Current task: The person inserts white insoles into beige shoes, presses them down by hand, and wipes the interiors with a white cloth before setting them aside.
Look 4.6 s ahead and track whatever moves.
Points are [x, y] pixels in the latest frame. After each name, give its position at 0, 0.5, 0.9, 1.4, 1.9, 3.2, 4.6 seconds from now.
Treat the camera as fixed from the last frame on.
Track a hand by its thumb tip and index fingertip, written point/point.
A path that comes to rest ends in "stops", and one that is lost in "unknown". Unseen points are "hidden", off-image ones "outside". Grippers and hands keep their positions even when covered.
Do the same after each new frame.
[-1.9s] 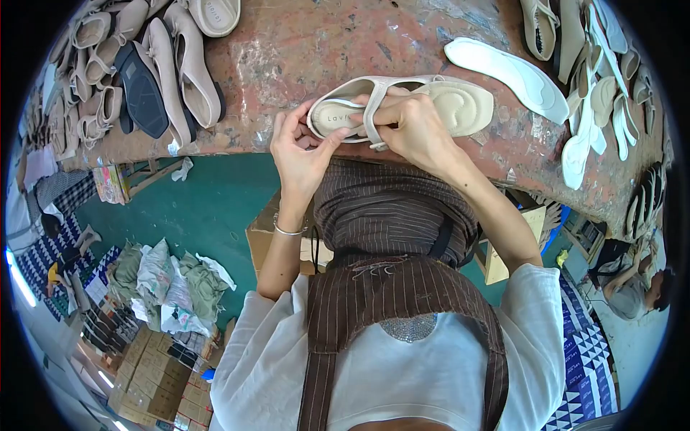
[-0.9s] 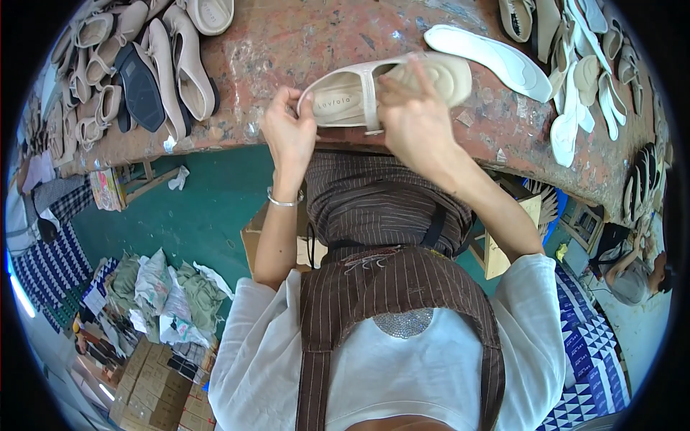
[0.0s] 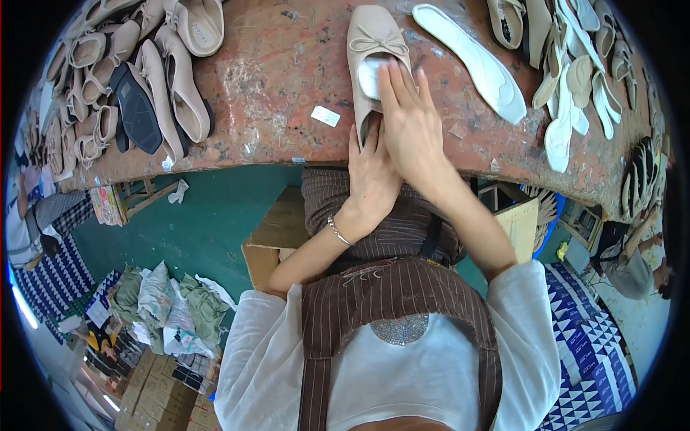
beige and white insole: [474, 58] [474, 58] [474, 58] [473, 68] [529, 111] [392, 113] [388, 115]
right hand: [393, 102]/[386, 68] [385, 75]/[381, 55] [379, 78]/[369, 73] [461, 77]/[469, 48] [538, 104]/[518, 84] [355, 133]/[341, 130] [361, 135]/[341, 124]

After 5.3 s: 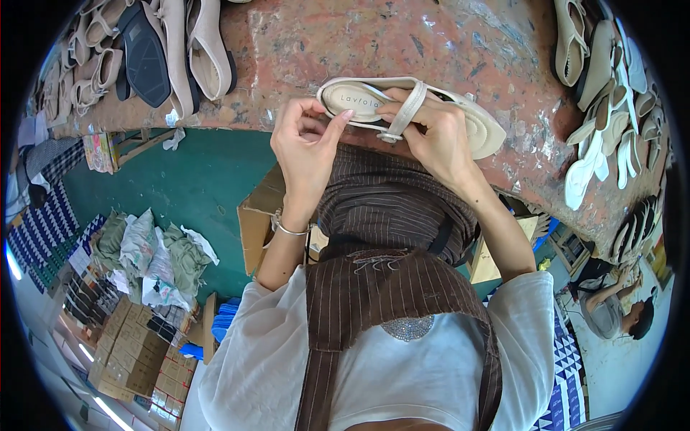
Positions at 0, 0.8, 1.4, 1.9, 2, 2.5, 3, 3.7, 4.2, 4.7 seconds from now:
beige strap shoe with bow: [408, 110] [407, 109] [401, 112] [400, 111] [403, 112] [442, 92] [434, 67] [427, 57] [428, 54] hidden
beige and white insole: [425, 110] [424, 110] [438, 122] [427, 117] [423, 115] [449, 74] hidden hidden hidden hidden
beige and white insole: [594, 114] [594, 114] [594, 114] [594, 114] [594, 114] [594, 114] [594, 114] [594, 114] [594, 114] [581, 102]
left hand: [349, 112]/[323, 109] [344, 97]/[333, 110] [336, 92]/[321, 99] [323, 81]/[316, 93] [323, 77]/[316, 90] [430, 164]/[409, 165] [443, 153]/[448, 124] [436, 150]/[440, 126] [416, 143]/[425, 122] unknown
right hand: [404, 121]/[384, 107] [398, 120]/[382, 107] [389, 127]/[383, 107] [389, 136]/[371, 111] [398, 140]/[387, 122] [475, 47]/[497, 23] [431, 81]/[432, 52] [414, 64]/[415, 50] [401, 59]/[409, 44] [587, 102]/[583, 108]

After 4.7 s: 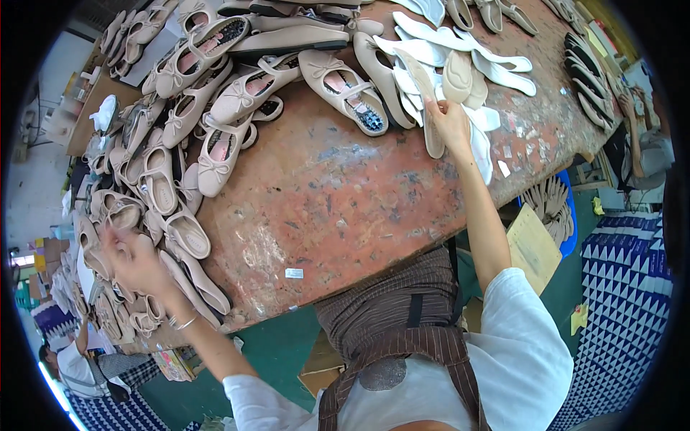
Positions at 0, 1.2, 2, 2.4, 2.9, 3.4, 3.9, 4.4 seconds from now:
beige strap shoe with bow: [382, 80] [353, 104] [317, 205] [317, 205] [313, 224] [318, 257] stops
beige and white insole: [427, 106] [418, 127] [435, 154] [408, 123] stops
beige and white insole: hidden [405, 63] [400, 93] [570, 116] [437, 164] [341, 241] [333, 249] [336, 246]
left hand: [137, 227]/[118, 220] [331, 136]/[323, 110] [386, 171]/[384, 124] [382, 165]/[347, 123] [322, 260]/[312, 251] [296, 286]/[267, 279] [305, 286]/[276, 278] [280, 277]/[279, 278]
right hand: [426, 101]/[437, 104] [425, 130]/[426, 127] [468, 155]/[463, 124] [570, 156]/[562, 125] [436, 177]/[404, 169] [336, 266]/[322, 264] [323, 273]/[312, 274] [317, 281]/[292, 280]

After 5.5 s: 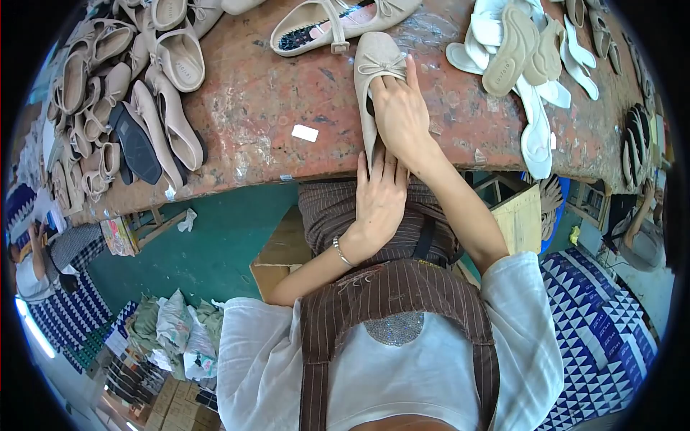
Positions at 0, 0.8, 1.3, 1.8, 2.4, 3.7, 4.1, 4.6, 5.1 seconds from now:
beige strap shoe with bow: [377, 99] [365, 98] [86, 68] [123, 60] stops
beige strap shoe with bow: [343, 22] [343, 22] [343, 22] [342, 24] [325, 122] [325, 126] [319, 118] [317, 87] [321, 86]
beige and white insole: [511, 50] [511, 50] [510, 48] hidden [368, 108] [351, 120] [337, 103] [327, 135] [323, 105]
left hand: [401, 182]/[398, 155] [397, 174]/[392, 153] [111, 135]/[94, 125] [343, 58]/[333, 46] [286, 148]/[252, 136] [267, 137]/[268, 135] [269, 142]/[268, 143] [365, 152]/[363, 123] [375, 152]/[356, 119]
right hand: [385, 108]/[380, 86] [371, 101]/[372, 90] [522, 69]/[502, 40] unknown

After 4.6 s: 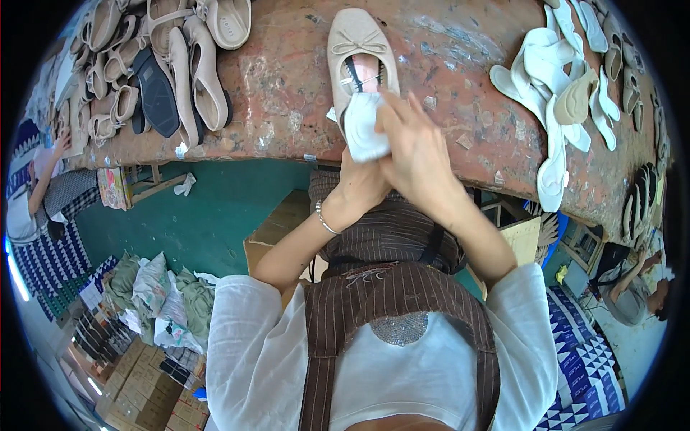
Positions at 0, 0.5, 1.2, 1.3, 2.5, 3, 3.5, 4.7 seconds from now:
beige strap shoe with bow: [362, 75] [367, 76] [378, 76] [385, 68] [365, 63] hidden hidden hidden
beige and white insole: [367, 125] [364, 94] [380, 77] [384, 74] hidden hidden hidden hidden
beige strap shoe with bow: outside outside outside outside outside outside outside [366, 55]
beige and white insole: hidden hidden hidden hidden hidden hidden [610, 112] [608, 164]
beige and white insole: hidden hidden hidden hidden hidden hidden [550, 144] [489, 82]
left hand: [394, 150]/[400, 122] [403, 153]/[392, 116] [406, 158]/[399, 128] [407, 157]/[403, 127] [388, 147]/[390, 121] [100, 44]/[84, 50] outside [366, 92]/[333, 65]
right hand: [383, 133]/[377, 115] [374, 110]/[371, 75] [391, 91]/[383, 64] [392, 96]/[396, 61] [362, 63]/[362, 43] [574, 77]/[594, 99] [616, 130]/[611, 97] [627, 175]/[615, 142]

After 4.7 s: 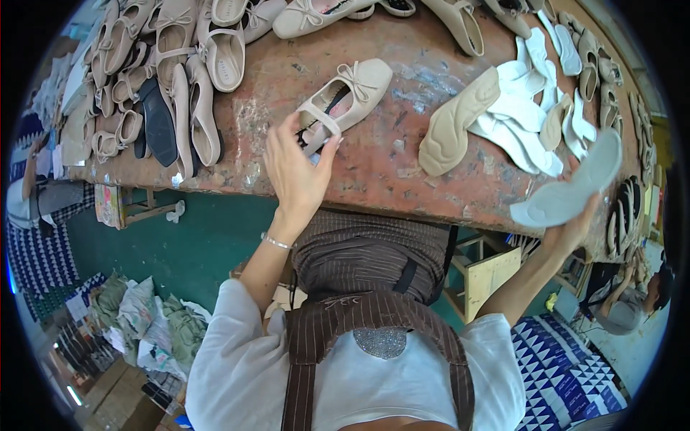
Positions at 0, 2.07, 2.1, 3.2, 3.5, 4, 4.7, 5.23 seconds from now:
beige strap shoe with bow: [339, 106] [335, 170] [335, 170] [367, 129] [363, 133] [360, 132] hidden hidden
beige and white insole: [577, 185] [345, 162] [346, 162] [359, 133] [362, 126] hidden hidden hidden
beige strap shoe with bow: [318, 13] [318, 13] [318, 13] [318, 13] [318, 13] [318, 13] [334, 4] [361, 131]
beige and white insole: [458, 121] [458, 121] [458, 121] [458, 121] [458, 121] [458, 121] [450, 73] [486, 166]
left hand: [339, 139]/[311, 114] [276, 160]/[277, 164] [276, 161]/[277, 166] [375, 211]/[375, 188] [372, 213]/[373, 191] [375, 204]/[372, 187] [387, 14]/outside [334, 126]/[337, 123]
right hand: [597, 192]/[584, 163] [343, 187]/[337, 179] [344, 185]/[338, 179] [362, 148]/[357, 120] [357, 152]/[350, 122] [355, 132]/[357, 123] [451, 80]/[452, 70] [509, 154]/[479, 145]

